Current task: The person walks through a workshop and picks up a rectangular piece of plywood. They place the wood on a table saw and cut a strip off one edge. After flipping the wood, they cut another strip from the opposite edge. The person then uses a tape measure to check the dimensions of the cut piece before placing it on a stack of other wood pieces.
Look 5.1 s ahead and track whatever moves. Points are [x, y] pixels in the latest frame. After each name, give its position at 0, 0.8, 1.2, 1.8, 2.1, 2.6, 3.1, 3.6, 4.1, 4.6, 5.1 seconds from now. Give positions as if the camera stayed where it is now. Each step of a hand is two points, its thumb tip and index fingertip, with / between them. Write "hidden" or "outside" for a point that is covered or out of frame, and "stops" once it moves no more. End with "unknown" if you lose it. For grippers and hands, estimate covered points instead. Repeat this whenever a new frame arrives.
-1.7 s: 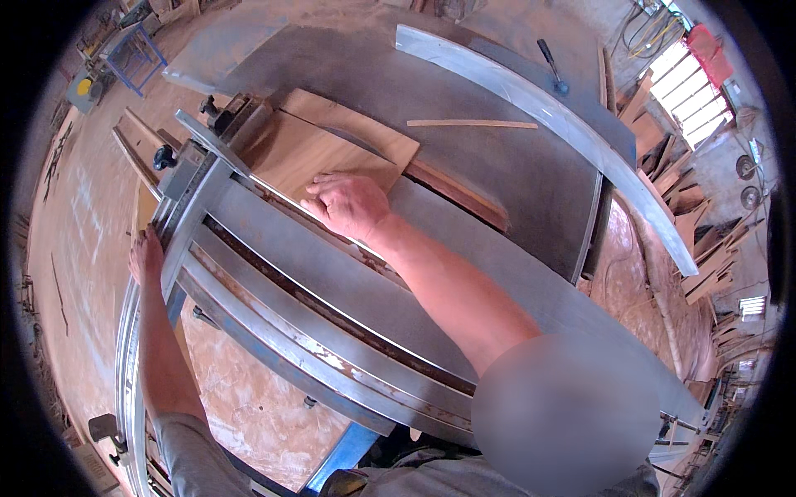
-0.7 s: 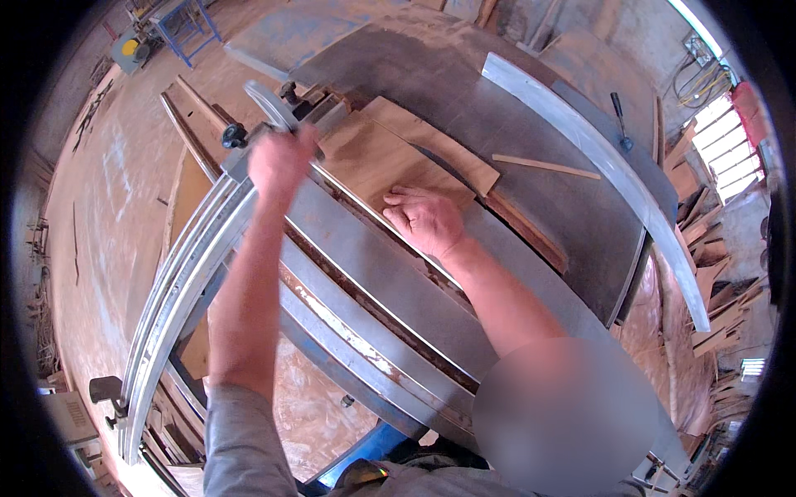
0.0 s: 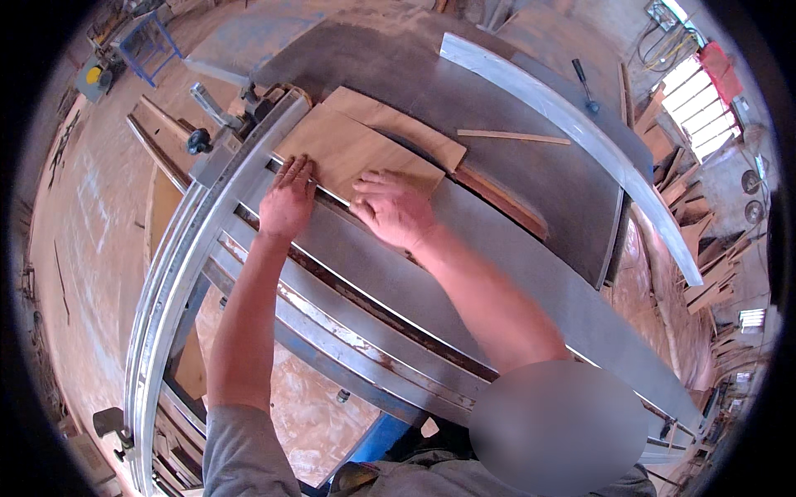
narrow rectangular plywood piece: [354, 159] [356, 189] [399, 333] [631, 448] [641, 444] [633, 425] [638, 427] stops
orange and black tape measure: hidden hidden hidden [670, 436] [670, 436] [670, 436] [673, 430] [634, 490] outside [625, 485] [633, 475]
left hand: [309, 184]/[308, 163] [297, 199]/[294, 185] [400, 361]/[415, 343] [626, 458]/[619, 442] [629, 464]/[630, 447] [626, 440]/[625, 431] [628, 441]/[631, 432] [625, 482]/[622, 479] [605, 496]/[598, 495] [610, 459]/[606, 455] [607, 458]/[610, 445]
right hand: [356, 206]/[365, 200] [388, 231]/[387, 230] [454, 405]/[458, 383] [598, 490]/[618, 482] [605, 488]/[623, 480] [656, 436]/[672, 429] [664, 428]/[673, 416] outside/[628, 481] outside/[606, 488] [618, 479]/[615, 479] [627, 470]/[623, 470]

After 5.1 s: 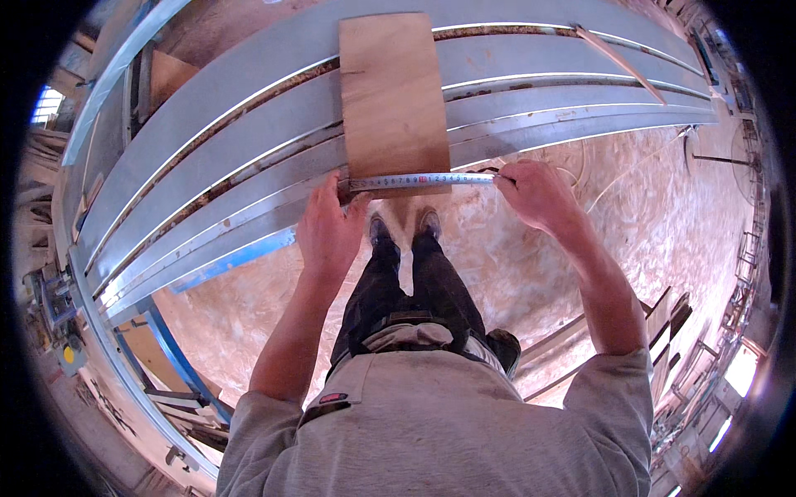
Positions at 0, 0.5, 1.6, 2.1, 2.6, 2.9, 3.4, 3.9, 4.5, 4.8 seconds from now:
narrow rectangular plywood piece: [394, 102] [394, 102] [392, 98] [391, 98] [393, 95] [392, 96] [393, 95] [389, 99] [406, 122] [486, 177]
orange and black tape measure: [510, 185] [508, 183] [510, 49] [488, 36] [486, 37] [483, 37] [518, 64] [559, 60] [583, 73] [583, 73]
left hand: [359, 197]/[336, 175] [358, 196]/[339, 169] [394, 180]/[370, 127] [399, 185]/[374, 136] [394, 189]/[371, 138] [393, 188]/[370, 137] [399, 186]/[367, 137] [386, 185]/[352, 136] [359, 157]/[346, 136] [408, 216]/[415, 188]
right hand: [498, 179]/[505, 183] [496, 181]/[503, 183] [499, 45]/[503, 53] [476, 30]/[482, 38] [478, 35]/[483, 38] [480, 35]/[483, 39] [509, 24]/[513, 39] [557, 36]/[572, 39] [418, 174]/[419, 172] [501, 249]/[494, 236]

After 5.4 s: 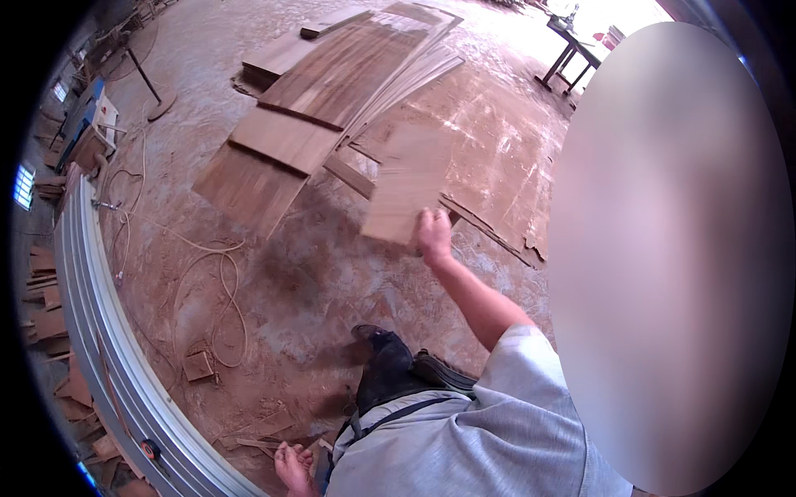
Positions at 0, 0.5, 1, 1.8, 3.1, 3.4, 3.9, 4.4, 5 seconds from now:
narrow rectangular plywood piece: [409, 181] [458, 161] hidden hidden hidden hidden hidden hidden hidden
wide plywood panel: hidden hidden [606, 480] [606, 480] outside outside outside outside outside
left hand: [285, 449]/[284, 444] [336, 465]/[335, 462] [422, 464]/[420, 461] [590, 461]/[586, 461] outside outside outside outside outside
right hand: [418, 211]/[417, 218] [464, 180]/[466, 187] [347, 287]/[354, 287] [348, 494]/[349, 490] outside outside outside outside outside

